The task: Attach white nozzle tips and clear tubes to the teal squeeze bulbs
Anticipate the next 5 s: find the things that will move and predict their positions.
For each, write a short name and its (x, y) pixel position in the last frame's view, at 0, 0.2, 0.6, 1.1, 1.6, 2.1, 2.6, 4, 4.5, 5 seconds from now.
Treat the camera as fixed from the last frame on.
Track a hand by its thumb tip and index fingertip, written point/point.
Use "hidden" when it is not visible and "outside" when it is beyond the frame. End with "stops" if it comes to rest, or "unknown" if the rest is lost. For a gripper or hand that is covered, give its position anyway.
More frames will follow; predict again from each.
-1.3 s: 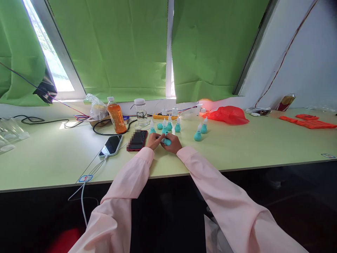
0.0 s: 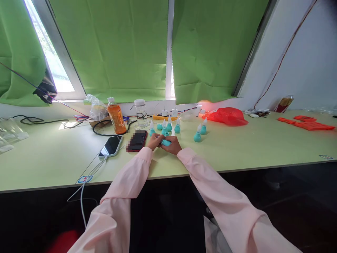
teal squeeze bulb: (166, 143) (167, 143) (175, 135) (175, 137) stops
teal squeeze bulb: (197, 138) (197, 138) (197, 138) (197, 138) (197, 138) (200, 131) (170, 141) (172, 137) (170, 140) (169, 142)
clear tube nozzle: (199, 129) (199, 129) (199, 129) (199, 129) hidden hidden hidden (168, 131) (164, 136) (161, 134)
right hand: (161, 144)/(166, 147) (162, 143)/(165, 145) (175, 129)/(174, 131) (172, 133)/(175, 133) (183, 127)/(187, 122) (197, 130)/(202, 120) (166, 138)/(164, 135) (168, 135)/(167, 131) (165, 138)/(164, 133) (164, 143)/(165, 142)

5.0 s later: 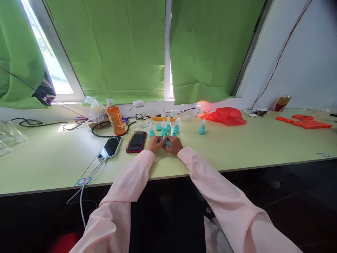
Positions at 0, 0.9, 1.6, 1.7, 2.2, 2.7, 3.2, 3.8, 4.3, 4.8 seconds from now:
teal squeeze bulb: (168, 143) (184, 129) (181, 135) stops
left hand: (166, 139)/(160, 144) (157, 127)/(159, 133) (163, 135)/(163, 130) (165, 137)/(165, 131) (166, 136)/(166, 133) (166, 137)/(168, 137) (164, 137)/(166, 138) (164, 139)/(165, 141) (164, 138)/(166, 138) (165, 138)/(168, 136)
right hand: (163, 144)/(164, 142) (182, 129)/(181, 127) (173, 132)/(174, 128) (168, 135)/(169, 132) (166, 135)/(166, 134) (166, 136)/(167, 133) (166, 137)/(166, 134) (165, 139)/(165, 135) (166, 137)/(166, 134) (166, 136)/(168, 134)

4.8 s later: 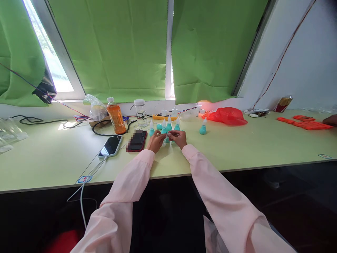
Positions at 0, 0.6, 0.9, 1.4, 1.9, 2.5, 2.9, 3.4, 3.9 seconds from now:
clear tube nozzle: (167, 134) (169, 133) (170, 133) (170, 134) (167, 140) (168, 145) (170, 142) (171, 141) (173, 142)
clear tube nozzle: (161, 141) (161, 141) (161, 141) (161, 141) (161, 141) (161, 141) (161, 141) (166, 145) (169, 148)
white nozzle tip: hidden (162, 133) (157, 132) (156, 140) (151, 146) (151, 146) (151, 145) (157, 143) (161, 140)
left hand: (165, 137)/(169, 136) (163, 133)/(165, 132) (158, 130)/(159, 130) (156, 141)/(158, 139) (153, 133)/(156, 131) (147, 136)/(150, 133) (152, 148)/(156, 145) (160, 139)/(163, 137) (159, 138)/(160, 140)
right hand: (167, 135)/(168, 133) (169, 133)/(169, 131) (170, 132)/(170, 131) (170, 133)/(170, 134) (167, 140)/(166, 138) (168, 144)/(167, 145) (168, 139)/(168, 140) (169, 137)/(170, 139) (171, 138)/(171, 143)

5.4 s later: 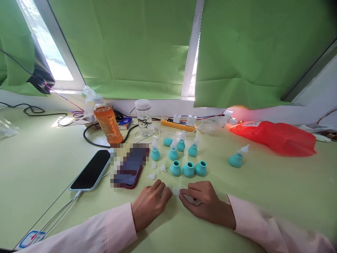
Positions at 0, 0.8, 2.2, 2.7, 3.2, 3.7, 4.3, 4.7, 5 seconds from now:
teal squeeze bulb: (235, 160) (235, 160) (235, 160) (235, 153) (182, 212) (182, 208) (185, 204) (185, 198) (186, 200)
clear tube nozzle: (243, 151) (243, 151) (243, 151) (210, 176) (167, 210) (170, 203) (173, 198) (173, 195) (175, 203)
clear tube nozzle: (187, 197) (179, 187) hidden hidden (169, 183) stops
clear tube nozzle: (175, 190) (166, 185) hidden hidden (154, 182) stops
left hand: (169, 194)/(166, 198) (163, 201)/(165, 197) (166, 210)/(176, 200) (164, 208)/(174, 200) (167, 221)/(169, 207) (167, 213)/(165, 206) (170, 206)/(163, 204) (168, 202)/(171, 195) (170, 210)/(169, 207)
right hand: (183, 196)/(180, 197) (177, 193)/(177, 183) (224, 155)/(248, 145) (230, 154)/(231, 151) (185, 228)/(184, 224) (172, 213)/(168, 202) (177, 205)/(174, 194) (175, 203)/(174, 195) (175, 212)/(174, 202)

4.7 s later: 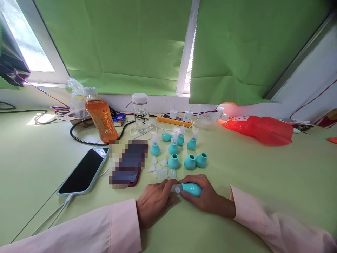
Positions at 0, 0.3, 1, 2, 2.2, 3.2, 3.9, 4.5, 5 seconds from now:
teal squeeze bulb: (192, 189) (193, 191) (195, 193) (205, 148) (203, 149) stops
clear tube nozzle: (177, 188) (180, 196) (183, 204) (175, 185) (176, 183) (176, 192) (178, 200) (176, 194) (176, 196)
left hand: (176, 195)/(178, 187) (179, 203)/(176, 200) (181, 212)/(180, 208) (172, 190)/(175, 181) (171, 189)/(177, 177) (175, 198)/(178, 187) (178, 204)/(182, 196) (176, 199)/(180, 192) (178, 201)/(181, 192)
right hand: (183, 195)/(181, 187) (185, 203)/(181, 194) (193, 216)/(184, 206) (203, 146)/(210, 145) (202, 147)/(207, 147) (182, 196)/(180, 197) (186, 199)/(185, 203) (185, 194)/(183, 196) (183, 197)/(181, 194)

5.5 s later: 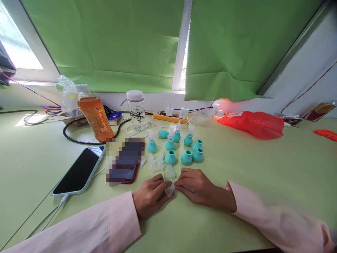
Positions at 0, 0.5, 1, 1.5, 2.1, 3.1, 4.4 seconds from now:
teal squeeze bulb with nozzle: (170, 145) (170, 145) (170, 145) (170, 145) (170, 145) (166, 147) (181, 195)
clear tube nozzle: (170, 190) (169, 191) (169, 191) (165, 186) (167, 183) (171, 182) (171, 182)
left hand: (172, 194)/(175, 186) (171, 193)/(173, 187) (171, 193)/(174, 187) (169, 188)/(169, 185) (167, 187)/(169, 184) (165, 186)/(166, 188) (167, 183)/(157, 201)
right hand: (177, 188)/(175, 191) (179, 188)/(177, 192) (176, 189)/(173, 188) (184, 182)/(182, 183) (180, 181)/(174, 175) (167, 145)/(165, 136) (175, 205)/(163, 200)

